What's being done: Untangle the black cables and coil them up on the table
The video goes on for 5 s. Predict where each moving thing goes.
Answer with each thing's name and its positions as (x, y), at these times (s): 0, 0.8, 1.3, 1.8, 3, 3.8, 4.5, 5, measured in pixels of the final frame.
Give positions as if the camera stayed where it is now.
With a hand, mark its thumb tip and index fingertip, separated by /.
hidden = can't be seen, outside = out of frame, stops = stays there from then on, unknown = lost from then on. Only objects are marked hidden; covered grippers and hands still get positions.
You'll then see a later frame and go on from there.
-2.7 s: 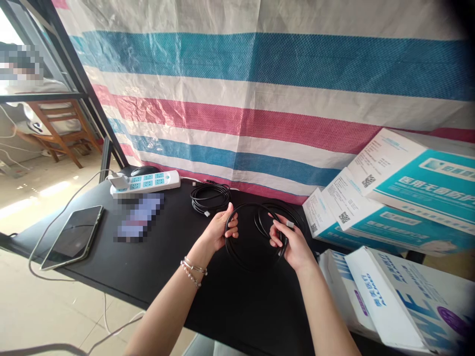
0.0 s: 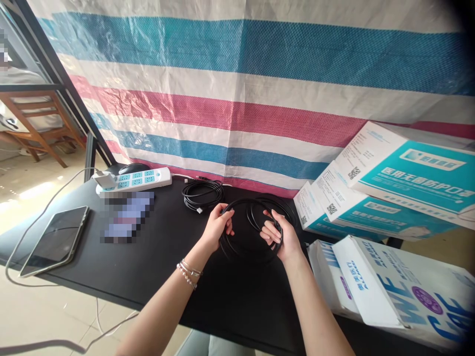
black cable: (252, 230) (254, 226) (244, 200) (184, 179) (189, 183) (192, 184) stops
left hand: (236, 210)/(232, 211) (240, 222)/(234, 232) (227, 202)/(225, 210) (187, 194)/(185, 200) (188, 187)/(184, 197) (195, 185)/(192, 194) (191, 186)/(192, 192) (192, 189)/(190, 193)
right hand: (272, 210)/(266, 214) (276, 212)/(274, 209) (288, 209)/(279, 198) (274, 211)/(268, 204) (267, 212)/(265, 210) (261, 215)/(259, 213) stops

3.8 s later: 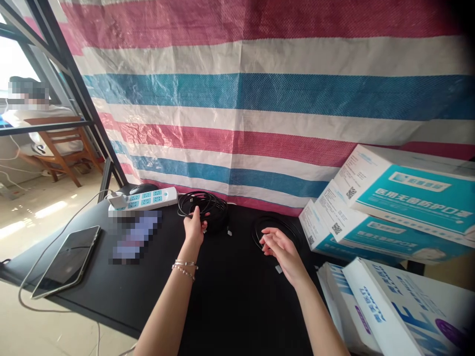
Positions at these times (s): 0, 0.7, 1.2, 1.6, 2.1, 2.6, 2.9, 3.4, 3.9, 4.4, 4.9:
black cable: (197, 204) (198, 206) (199, 205) (204, 206) (205, 206) (205, 207) (206, 208) stops
left hand: (200, 205)/(197, 213) (196, 205)/(197, 211) (197, 208)/(195, 213) (203, 209)/(200, 213) (206, 208)/(206, 214) (205, 210)/(189, 205) (211, 213)/(205, 210) (219, 227)/(216, 218) (223, 224)/(218, 217) (224, 223)/(217, 218) (227, 222)/(220, 215)

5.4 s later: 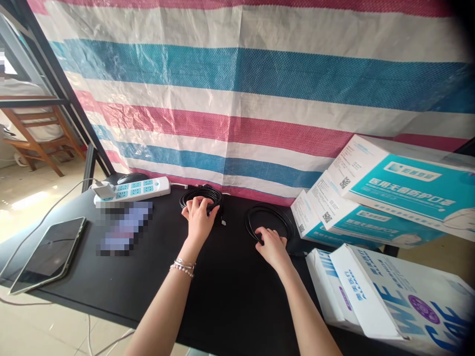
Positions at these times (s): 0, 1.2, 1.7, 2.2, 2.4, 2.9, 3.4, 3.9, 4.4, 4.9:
black cable: (268, 222) (261, 230) (260, 218) (255, 212) (257, 211) (255, 210) (259, 213) (271, 215) (273, 216) (266, 214)
left hand: (216, 206)/(213, 204) (250, 242)/(251, 243) (244, 228)/(246, 229) (242, 221)/(240, 226) (241, 219)/(239, 225) (247, 220)/(250, 227) (255, 231)/(261, 235) (257, 234)/(261, 231) (258, 235)/(256, 232) (250, 227)/(250, 222)
right hand: (262, 243)/(256, 236) (295, 218)/(293, 219) (294, 221)/(292, 225) (276, 237)/(283, 246) (275, 226)/(277, 233) (265, 222)/(264, 208) (255, 230)/(252, 218) (258, 229)/(254, 222) (263, 225)/(261, 221) (258, 227)/(256, 222)

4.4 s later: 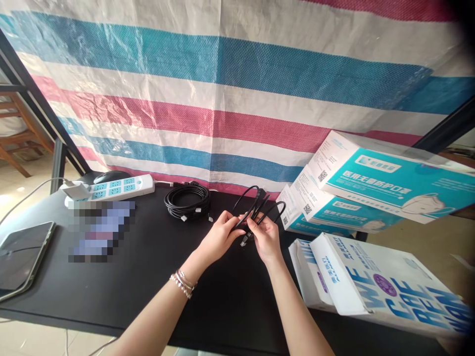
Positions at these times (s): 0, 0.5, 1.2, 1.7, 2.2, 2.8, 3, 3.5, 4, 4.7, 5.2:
black cable: (257, 210) (250, 208) (247, 209) (237, 203) (240, 204) (248, 206) (250, 207) (249, 209) (243, 205) (238, 201) (235, 201)
left hand: (244, 229)/(242, 227) (236, 222)/(236, 217) (229, 214)/(234, 214) (224, 209)/(229, 211) (226, 210)/(229, 213) (236, 220)/(238, 228) (238, 223)/(240, 230) (246, 233)/(239, 237) (234, 220)/(233, 226) (232, 216)/(232, 219) (233, 217)/(236, 222)
right hand: (248, 219)/(247, 215) (244, 221)/(241, 216) (242, 221)/(241, 218) (243, 221)/(240, 218) (244, 219)/(244, 222) (250, 217)/(248, 219) (251, 217)/(249, 219) (251, 218)/(251, 222) (253, 215)/(248, 217) (238, 226)/(231, 221) (232, 231)/(226, 220)

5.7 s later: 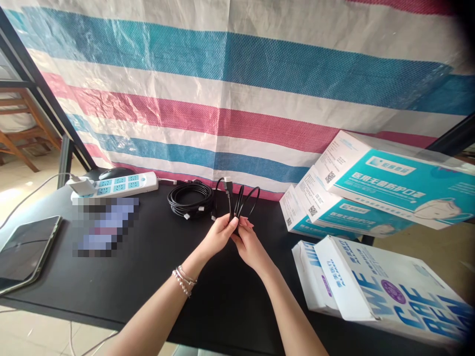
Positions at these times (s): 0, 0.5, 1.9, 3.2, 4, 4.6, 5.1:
black cable: (236, 203) (235, 200) (245, 201) (236, 207) (241, 210) (240, 210) (246, 216)
left hand: (241, 218)/(248, 225) (231, 211)/(233, 219) (243, 223)/(250, 229) (218, 203)/(208, 214) (222, 206)/(213, 213) (222, 204)/(212, 212) (228, 209)/(219, 212)
right hand: (232, 232)/(225, 216) (232, 229)/(232, 219) (263, 212)/(262, 219) (254, 219)/(259, 217) (260, 214)/(258, 232) (259, 217)/(269, 202) (272, 214)/(272, 207)

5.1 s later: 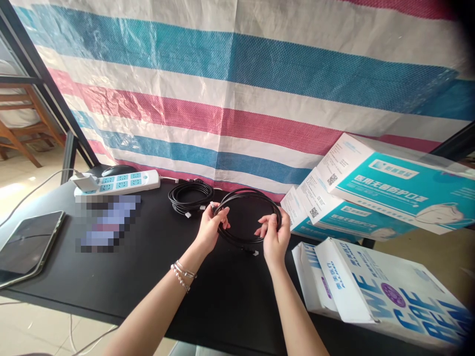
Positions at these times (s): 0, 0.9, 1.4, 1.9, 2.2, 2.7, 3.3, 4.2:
black cable: (247, 216) (230, 202) (219, 197) (231, 199) (242, 205) (256, 213) (263, 213) (261, 215)
left hand: (230, 209)/(221, 211) (209, 197)/(203, 210) (200, 195)/(198, 207) (216, 200)/(208, 210) (233, 211)/(225, 212) (237, 215)/(239, 220) (238, 216)/(238, 220) (237, 213)/(241, 211)
right hand: (273, 215)/(273, 208) (261, 214)/(258, 208) (264, 217)/(255, 210) (249, 217)/(253, 214) (252, 218)/(258, 224) (252, 215)/(257, 226) (258, 212)/(265, 228) (260, 213)/(267, 225)

